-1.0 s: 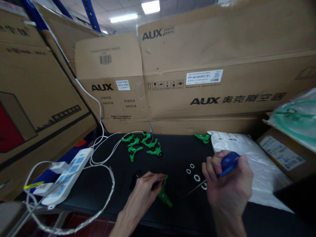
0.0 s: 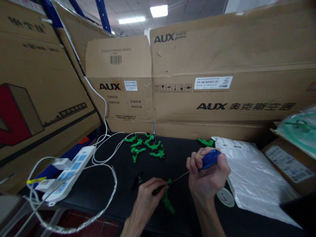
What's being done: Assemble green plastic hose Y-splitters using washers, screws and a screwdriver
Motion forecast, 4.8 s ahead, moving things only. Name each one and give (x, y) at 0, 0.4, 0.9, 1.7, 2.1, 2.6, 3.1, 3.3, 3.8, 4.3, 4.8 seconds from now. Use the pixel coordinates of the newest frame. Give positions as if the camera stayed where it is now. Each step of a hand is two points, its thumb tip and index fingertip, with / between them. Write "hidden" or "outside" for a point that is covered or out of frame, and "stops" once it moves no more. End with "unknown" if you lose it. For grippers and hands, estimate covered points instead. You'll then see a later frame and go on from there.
blue-handled screwdriver: (201, 165) (199, 166) (203, 169) (203, 171) (206, 173) (207, 173) (200, 172) (195, 171) (199, 174) (200, 174) (201, 172)
right hand: (224, 152)/(206, 157) (219, 154)/(200, 158) (229, 159)/(206, 160) (227, 161)/(206, 163) (232, 163)/(209, 165) (234, 165)/(210, 167) (219, 162)/(200, 165) (209, 162)/(192, 165) (215, 166)/(197, 165) (215, 166)/(197, 166) (220, 163)/(201, 164)

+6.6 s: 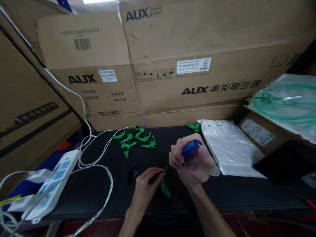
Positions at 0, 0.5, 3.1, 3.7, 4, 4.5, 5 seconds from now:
blue-handled screwdriver: (187, 153) (190, 151) (164, 141) (161, 148) (158, 149) (152, 149) (153, 150)
left hand: (162, 174)/(164, 172) (162, 175)/(164, 173) (168, 178)/(165, 176) (162, 172)/(161, 171) stops
right hand: (203, 144)/(185, 151) (208, 141)/(189, 149) (151, 135)/(160, 134) (154, 130)/(160, 137) (153, 134)/(158, 140) (148, 133)/(153, 139) (150, 134)/(156, 141)

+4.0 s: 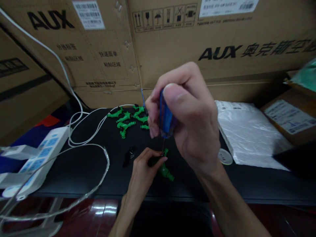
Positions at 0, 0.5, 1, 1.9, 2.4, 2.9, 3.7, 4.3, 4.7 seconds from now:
blue-handled screwdriver: (166, 122) (156, 121) (156, 124) (167, 122) (166, 118) (154, 112) (167, 108) (165, 108) (167, 110)
right hand: (159, 91)/(170, 102) (148, 90)/(159, 101) (152, 87)/(164, 104) (161, 83)/(172, 97) (155, 84)/(172, 95) (145, 89)/(153, 92) (171, 79)/(157, 92) (148, 101)/(171, 89) (156, 99)/(177, 90)

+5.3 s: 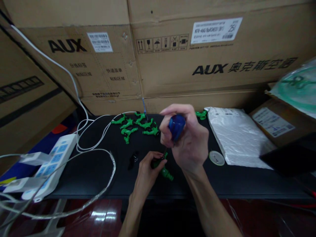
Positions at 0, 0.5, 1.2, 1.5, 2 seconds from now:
blue-handled screwdriver: (174, 132) (170, 129) (172, 132) (167, 128) (170, 129)
right hand: (182, 115)/(169, 117) (177, 115)/(165, 116) (175, 117)/(175, 113) (164, 120)/(170, 116) (165, 118)/(172, 114)

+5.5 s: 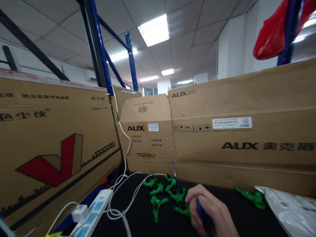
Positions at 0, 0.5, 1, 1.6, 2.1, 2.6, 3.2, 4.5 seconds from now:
blue-handled screwdriver: (204, 215) (223, 215) (209, 231) (211, 214) (202, 220) outside (230, 226) outside
right hand: (199, 193)/(187, 207) (207, 189)/(202, 195) (193, 195)/(196, 211) (203, 195)/(205, 212) (195, 215)/(198, 234) (206, 219)/(197, 226) (216, 205)/(212, 216) outside

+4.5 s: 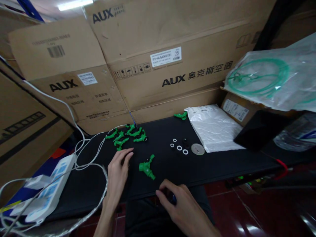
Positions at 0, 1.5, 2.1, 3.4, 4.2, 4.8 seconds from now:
blue-handled screwdriver: (171, 197) (185, 182) (180, 181) (161, 176) (164, 176) (171, 179)
green plastic hose Y-splitter: (147, 167) (148, 170) (144, 168) (140, 172) stops
small black plastic valve knob: hidden (174, 175) (167, 179) (151, 172) (153, 172) (150, 174)
left hand: (132, 154)/(134, 151) (150, 173)/(149, 166) (161, 179)/(163, 177) (144, 179)/(144, 170) (128, 169)/(128, 162) (129, 166)/(130, 165)
right hand: (159, 192)/(158, 196) (172, 173)/(173, 171) (164, 183)/(164, 180) (151, 174)/(151, 175) (152, 177)/(151, 168) (156, 178)/(154, 174)

